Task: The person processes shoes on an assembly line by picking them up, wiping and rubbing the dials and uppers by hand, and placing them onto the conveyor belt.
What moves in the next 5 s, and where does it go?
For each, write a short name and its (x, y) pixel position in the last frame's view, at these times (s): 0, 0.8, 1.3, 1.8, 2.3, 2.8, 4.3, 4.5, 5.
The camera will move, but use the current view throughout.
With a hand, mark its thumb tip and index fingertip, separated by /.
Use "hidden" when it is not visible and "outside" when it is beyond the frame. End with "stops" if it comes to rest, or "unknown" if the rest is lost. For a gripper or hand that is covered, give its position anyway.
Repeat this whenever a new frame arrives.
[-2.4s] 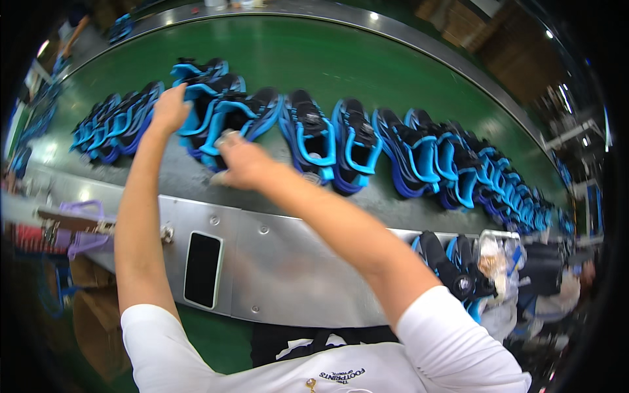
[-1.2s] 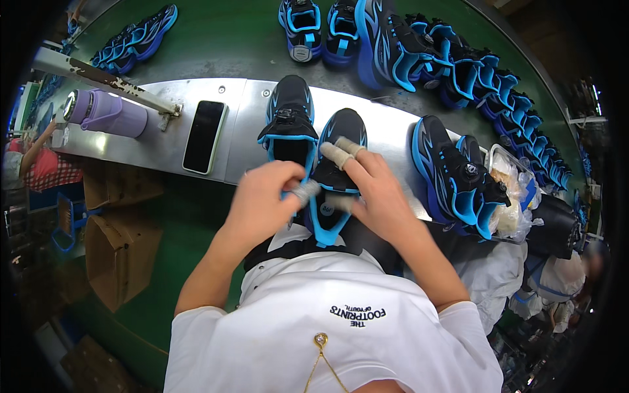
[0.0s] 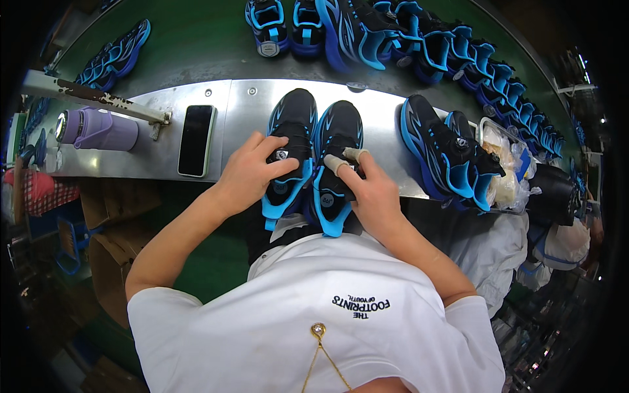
black and blue sneaker (first pair, left shoe): (290, 152) (269, 130) (274, 134) (277, 135) (284, 134) (285, 132) (300, 132) stops
black and blue sneaker (first pair, right shoe): (337, 162) (322, 142) (326, 145) (330, 146) (345, 153) (342, 147) (360, 150) (359, 149) (365, 152)
left hand: (266, 172)/(292, 163) (266, 158)/(284, 141) (272, 159)/(291, 139) (292, 161)/(293, 148) (295, 144)/(294, 132) (301, 144)/(298, 131) (314, 145)/(316, 128) (315, 149)/(318, 133) (316, 149)/(318, 135)
right hand: (351, 189)/(334, 164) (321, 161)/(310, 130) (318, 173)/(308, 141) (309, 182)/(309, 160) (325, 156)/(330, 143) (327, 159)/(325, 137) (358, 165)/(345, 150) (359, 161)/(347, 146) (528, 69)/(532, 54)

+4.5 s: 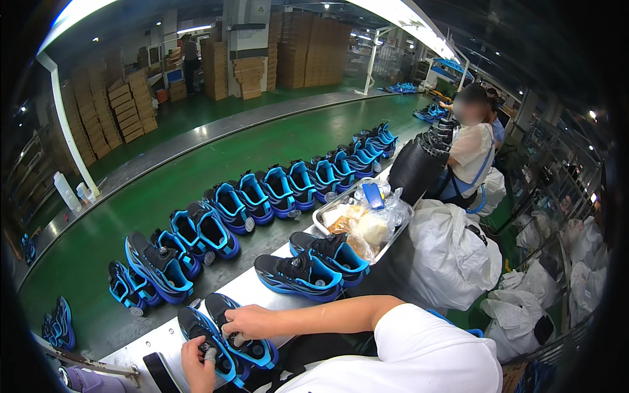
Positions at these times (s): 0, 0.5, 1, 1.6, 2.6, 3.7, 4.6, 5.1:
black and blue sneaker (first pair, left shoe): (207, 343) (210, 341) (210, 343) (209, 337) (212, 337) (212, 337) (212, 337) (198, 352)
black and blue sneaker (first pair, right shoe): (239, 330) (243, 329) (243, 330) (245, 325) (246, 321) (238, 320) (236, 319) (230, 340)
left hand: (212, 351)/(205, 341) (214, 350)/(209, 341) (216, 346)/(208, 338) (212, 338)/(204, 334) (250, 340)/(256, 336) (252, 337)/(254, 327) (258, 347)/(263, 343) (201, 360)/(193, 349)
right hand: (242, 337)/(228, 336) (274, 163)/(269, 147) (239, 341)/(219, 335) (245, 337)/(234, 333) (253, 241)/(244, 241) (245, 329)/(233, 320) (244, 327)/(232, 321) (197, 332)/(193, 326)

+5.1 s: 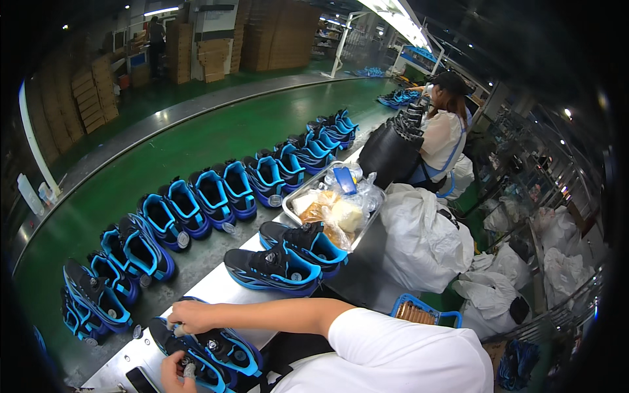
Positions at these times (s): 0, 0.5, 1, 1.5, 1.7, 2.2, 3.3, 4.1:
black and blue sneaker (first pair, left shoe): (185, 356) (192, 354) (191, 355) (185, 356) (189, 368) (180, 362) (165, 337) (173, 338)
left hand: (191, 366)/(181, 355) (193, 357)/(179, 347) (194, 365)/(184, 350) (201, 378)/(205, 366) (201, 392)/(204, 380) (176, 367)/(168, 366) (185, 368)/(179, 355) (178, 373)/(173, 370)
right hand: (181, 334)/(175, 327) (182, 328)/(173, 325) (185, 330)/(176, 326) (191, 367)/(180, 356) (200, 379)/(182, 378) (199, 380)/(165, 358) (192, 373)/(175, 358) (187, 367)/(174, 362)

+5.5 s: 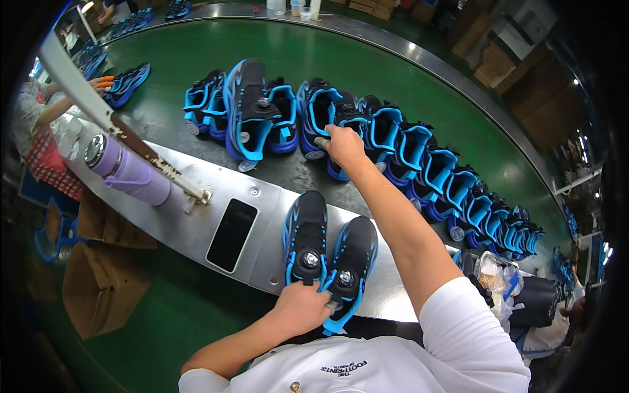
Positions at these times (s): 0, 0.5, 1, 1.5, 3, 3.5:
black and blue sneaker (first pair, left shoe): (307, 246) (298, 176) (318, 125) (313, 109) stops
black and blue sneaker (first pair, right shoe): (350, 270) (345, 204) (351, 155) (340, 133) stops
black and blue sneaker (second pair, left shoe): (317, 115) (341, 108) (384, 75) (376, 226) (364, 249) (354, 250)
black and blue sneaker (second pair, right shoe): (346, 133) (379, 123) (410, 121) (429, 263) (394, 259) (372, 280)
pair of black and blue sneakers: (258, 111) (258, 111) (258, 111) (244, 107) (243, 214) (248, 224)
left hand: (330, 309)/(321, 303) (316, 251)/(309, 246) (332, 168)/(325, 167) (271, 149)/(277, 117) (199, 260)/(202, 240) (353, 252)/(371, 242)
right hand: (314, 140)/(325, 131) (353, 136)/(363, 132) (404, 109)/(406, 104) (397, 273)/(407, 261) (360, 307)/(369, 292) (384, 285)/(385, 269)

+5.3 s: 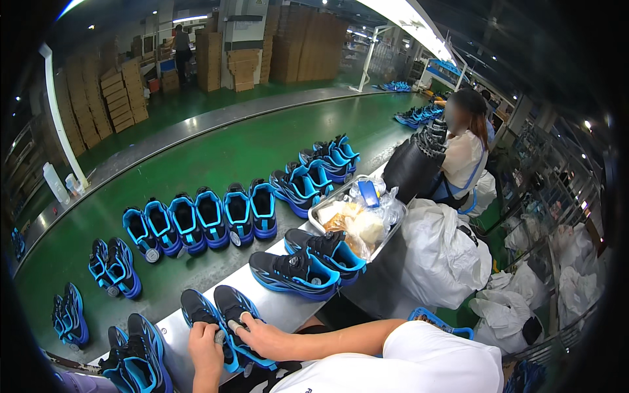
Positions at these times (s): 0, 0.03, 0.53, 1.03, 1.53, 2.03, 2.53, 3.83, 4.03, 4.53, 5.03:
left hand: (220, 337)/(216, 331) (221, 337)/(216, 331) (218, 331)/(213, 315) (218, 335)/(215, 318) (265, 352)/(270, 347) (263, 339)/(267, 332) (263, 337)/(268, 329) (265, 338)/(268, 329) (263, 340)/(266, 331) (215, 347)/(216, 336) (216, 341)/(208, 330)
right hand: (249, 338)/(232, 322) (248, 339)/(232, 321) (257, 334)/(244, 330) (254, 330)/(245, 319) (257, 331)/(241, 320) (255, 326)/(240, 318) (259, 329)/(242, 320) (262, 336)/(243, 329) (256, 332)/(241, 320) (259, 185)/(243, 173) (185, 305)/(181, 291)

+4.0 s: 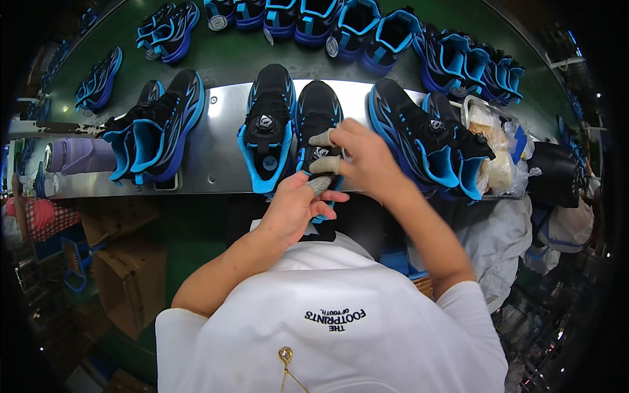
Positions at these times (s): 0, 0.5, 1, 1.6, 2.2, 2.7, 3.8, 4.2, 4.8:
black and blue sneaker (second pair, left shoe): (267, 126) (265, 124) (263, 136) (282, 135) (281, 131) (280, 134) (275, 133) (272, 129) (281, 131)
left hand: (320, 182)/(332, 173) (258, 154)/(269, 141) (265, 145)/(265, 126) (271, 135)/(280, 107) (274, 142)/(279, 113) (280, 148)/(285, 115) (271, 144)/(274, 127) (254, 144)/(258, 125) (307, 212)/(313, 191)
right hand: (321, 167)/(316, 141) (493, 20)/outside (259, 84)/(264, 69) (270, 84)/(275, 62) (269, 81)/(275, 59) (270, 82)/(274, 61) (285, 149)/(268, 105) (278, 137)/(263, 111) (256, 36)/(280, 17)

